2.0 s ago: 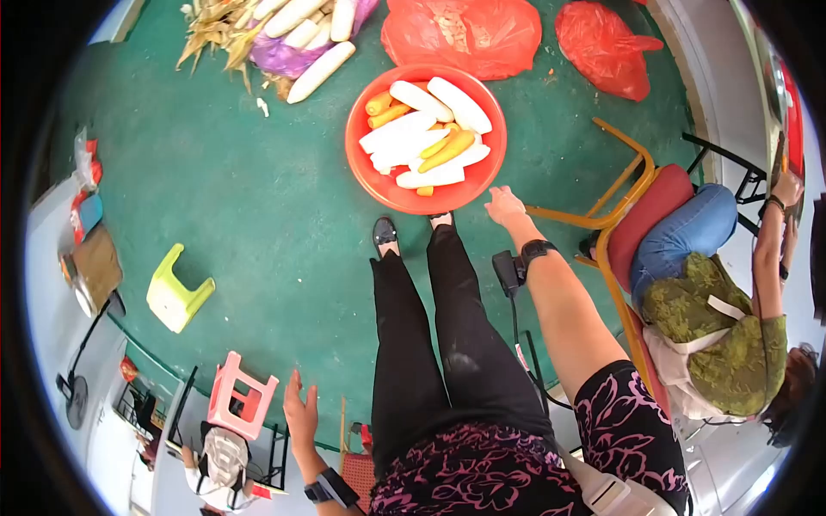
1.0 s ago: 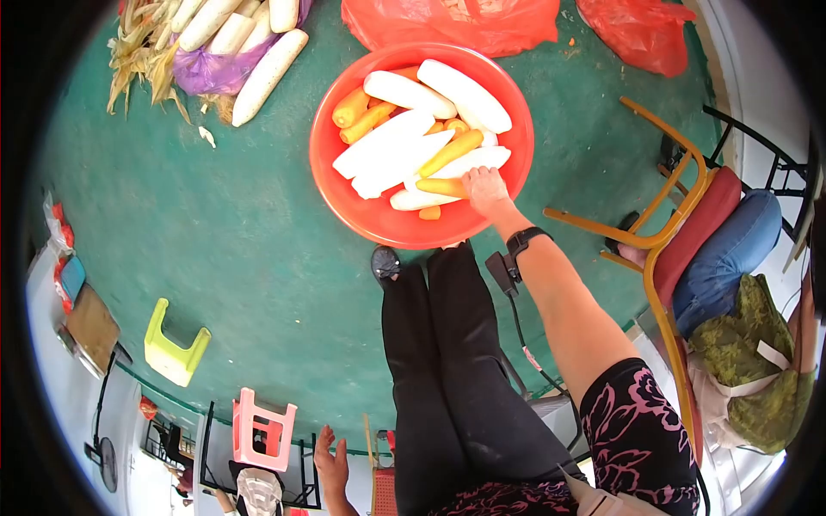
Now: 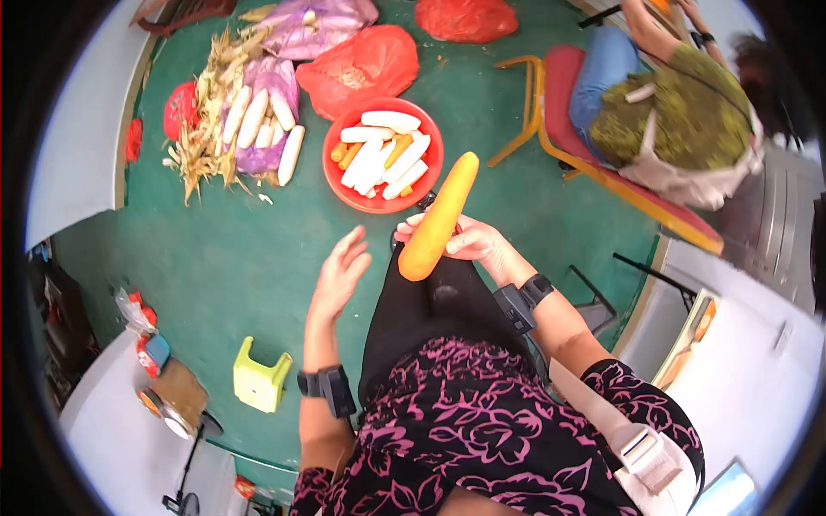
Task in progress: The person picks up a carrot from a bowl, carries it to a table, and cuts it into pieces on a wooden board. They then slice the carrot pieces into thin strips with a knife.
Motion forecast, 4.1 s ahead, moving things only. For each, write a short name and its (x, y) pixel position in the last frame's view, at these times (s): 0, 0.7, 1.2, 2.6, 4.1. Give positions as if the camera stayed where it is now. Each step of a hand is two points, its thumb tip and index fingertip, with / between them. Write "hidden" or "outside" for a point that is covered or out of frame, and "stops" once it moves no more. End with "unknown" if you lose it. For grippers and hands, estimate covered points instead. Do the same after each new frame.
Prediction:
peeled carrot: (439, 217) (626, 342) (684, 333) (727, 320) (687, 372)
left hand: (368, 256)/(358, 229) (593, 354)/(611, 323) (690, 333)/(675, 333) (723, 325)/(725, 315) (687, 374)/(686, 369)
right hand: (453, 252)/(410, 221) (645, 355)/(647, 324) (547, 365)/(559, 363) (674, 342)/(672, 341) (656, 398)/(657, 404)

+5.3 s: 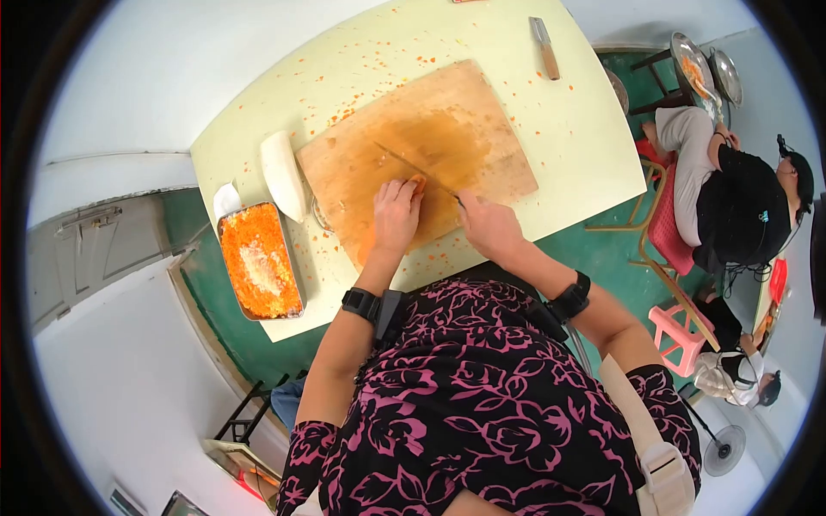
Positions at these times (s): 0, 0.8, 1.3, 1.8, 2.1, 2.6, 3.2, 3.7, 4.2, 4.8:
peeled carrot: (403, 200) (396, 203) (397, 203) (404, 195) (390, 212) (393, 211) (394, 213) (399, 203) stops
large black kitchen knife: (436, 182) (443, 171) (441, 174) (440, 172) (423, 184) (421, 217) (425, 244) (423, 248) (423, 238) (405, 209)
left hand: (420, 193)/(416, 182) (416, 193)/(415, 182) (417, 192)/(414, 184) (416, 197)/(408, 178) (394, 234)/(378, 204) (397, 229)/(380, 202) (397, 229)/(378, 208) (404, 219)/(385, 202) stops
right hand: (462, 210)/(466, 201) (474, 227)/(473, 217) (467, 220)/(470, 217) (468, 217)/(472, 210) (461, 215)/(470, 210) (464, 223)/(473, 214) (460, 238)/(471, 229) (457, 239)/(468, 230) (456, 236)/(468, 230) (447, 227)/(449, 224)

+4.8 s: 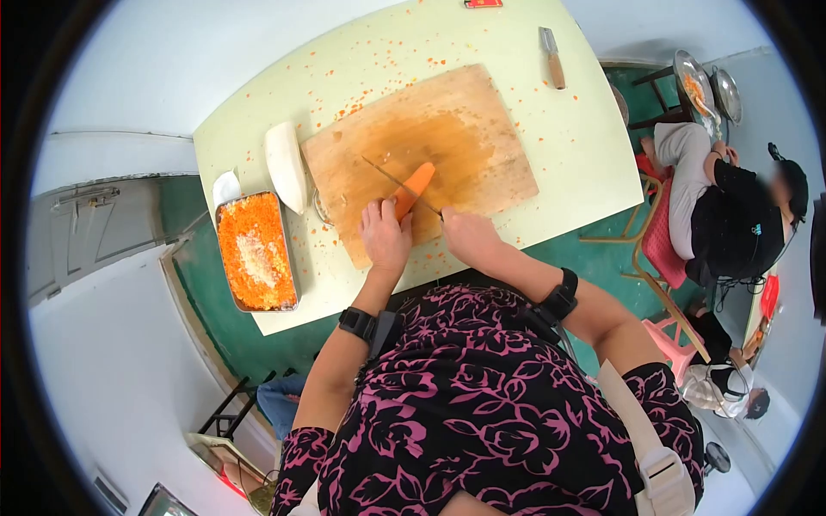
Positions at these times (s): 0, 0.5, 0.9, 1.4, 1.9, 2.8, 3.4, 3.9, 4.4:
peeled carrot: (404, 199) (401, 199) (404, 203) (397, 206) (396, 210) (390, 215) (390, 212) (391, 207) (387, 220)
large black kitchen knife: (418, 197) (396, 179) (421, 197) (392, 175) (415, 210) (422, 219) (420, 223) (406, 215) (383, 198)
left hand: (407, 216)/(394, 198) (404, 213)/(389, 195) (406, 215)/(391, 199) (407, 216)/(390, 196) (401, 226)/(381, 203) (403, 228)/(376, 213) stops
right hand: (449, 226)/(451, 223) (425, 205)/(429, 204) (449, 227)/(451, 223) (420, 200)/(426, 196) (440, 234)/(451, 229) (455, 238)/(461, 234) (457, 244)/(460, 236) (438, 238)/(442, 231) (413, 222)/(418, 216)

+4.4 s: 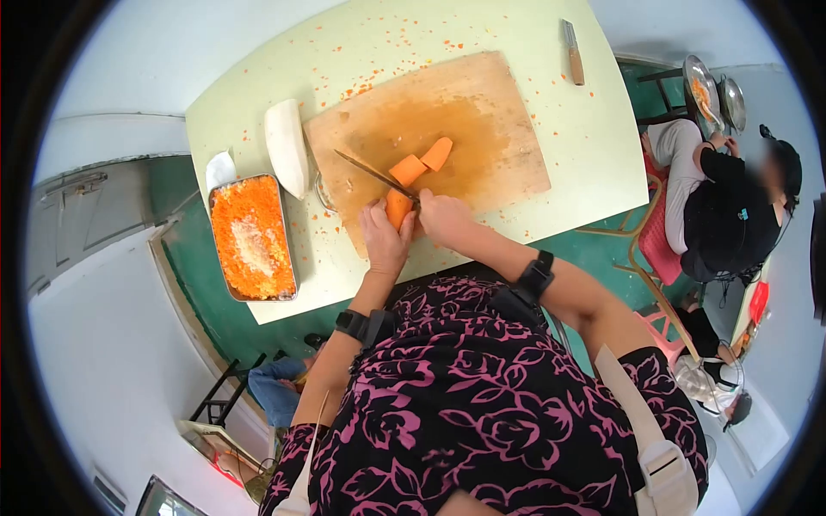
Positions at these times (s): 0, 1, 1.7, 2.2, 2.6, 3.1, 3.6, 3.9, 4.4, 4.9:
peeled carrot: (398, 209) (385, 208) (383, 205) (384, 207) (380, 215) (312, 158) (330, 119) (320, 124) stops
large black kitchen knife: (392, 184) (417, 222) (397, 213) (373, 198) (410, 211) (494, 213) (533, 199) (521, 189) (511, 184) (506, 175)
carrot chunk: (408, 170) (408, 170) (408, 170) (408, 170) (408, 170) (408, 170) (408, 170) (410, 167) (402, 177) (427, 191)
left hand: (410, 215)/(383, 199) (392, 225)/(371, 214) (389, 225)/(370, 214) (391, 227)/(369, 212) (392, 222)/(369, 205) (320, 163)/(302, 145) (331, 115)/(320, 110) (411, 165)/(397, 142) (412, 189)/(397, 170) (434, 206)/(421, 178)
right hand: (423, 211)/(429, 205) (450, 244)/(459, 237) (432, 232)/(436, 227) (402, 218)/(409, 212) (437, 228)/(447, 222) (518, 246)/(526, 247) (544, 235)/(552, 241) (533, 221)/(542, 224) (528, 216)/(533, 215) (519, 208)/(529, 210)

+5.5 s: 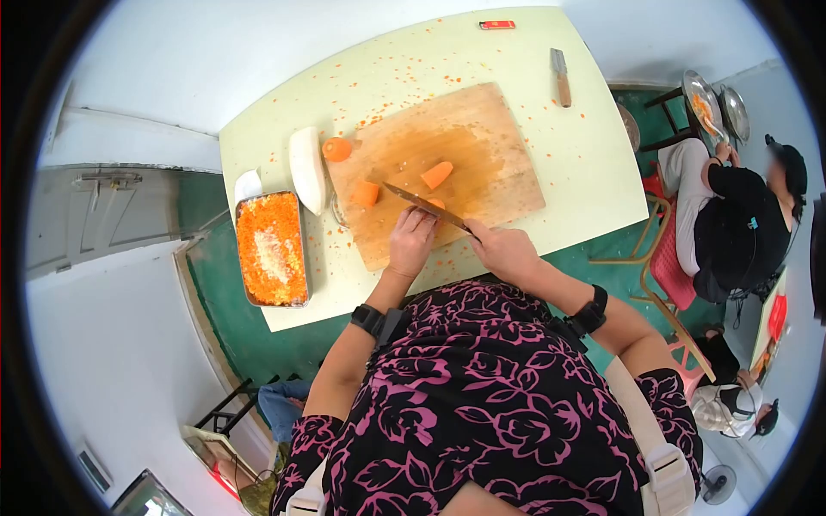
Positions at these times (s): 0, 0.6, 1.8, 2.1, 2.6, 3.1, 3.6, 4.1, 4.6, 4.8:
large black kitchen knife: (443, 214) (448, 217) (428, 199) (435, 210) (441, 216) (429, 205) (423, 200) (445, 221) stops
right hand: (470, 240)/(475, 226) (481, 244)/(484, 238) (460, 220)/(462, 216) (473, 235)/(469, 225) (477, 243)/(474, 233) (466, 230)/(465, 224) (453, 218)/(453, 213) (481, 247)/(478, 238) stops

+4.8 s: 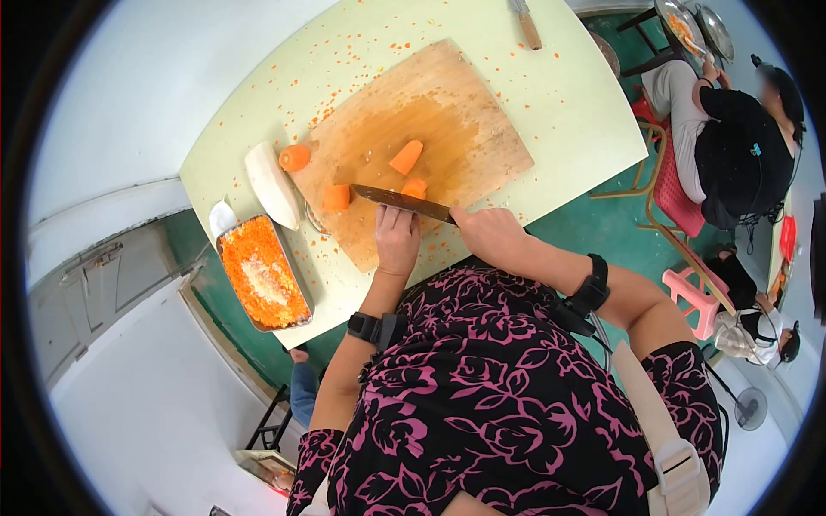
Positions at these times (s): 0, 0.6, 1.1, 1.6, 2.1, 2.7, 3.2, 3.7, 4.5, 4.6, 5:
large black kitchen knife: (422, 206) (404, 192) (422, 208) (427, 213) (408, 199) (412, 185) (415, 194) (425, 208) (421, 219) (422, 218) (429, 229)
carrot chunk: (409, 203) (410, 196) (409, 204) (410, 205) (409, 202) (411, 199) (410, 203) (414, 204) (420, 214) stops
left hand: (412, 213)/(412, 197) (415, 211)/(415, 205) (412, 214)/(411, 203) (411, 215)/(410, 203) (413, 213)/(412, 207) (413, 214)/(411, 209) (410, 215)/(408, 209) (404, 213)/(404, 212) (411, 215)/(412, 216) stops
right hand: (467, 226)/(464, 217) (446, 208)/(445, 202) (465, 226)/(464, 219) (472, 232)/(471, 226) (452, 219)/(451, 211) (440, 205)/(449, 199) (448, 212)/(453, 204) (451, 223)/(456, 213) (446, 230)/(452, 215) (448, 228)/(453, 214) (455, 235)/(464, 225)

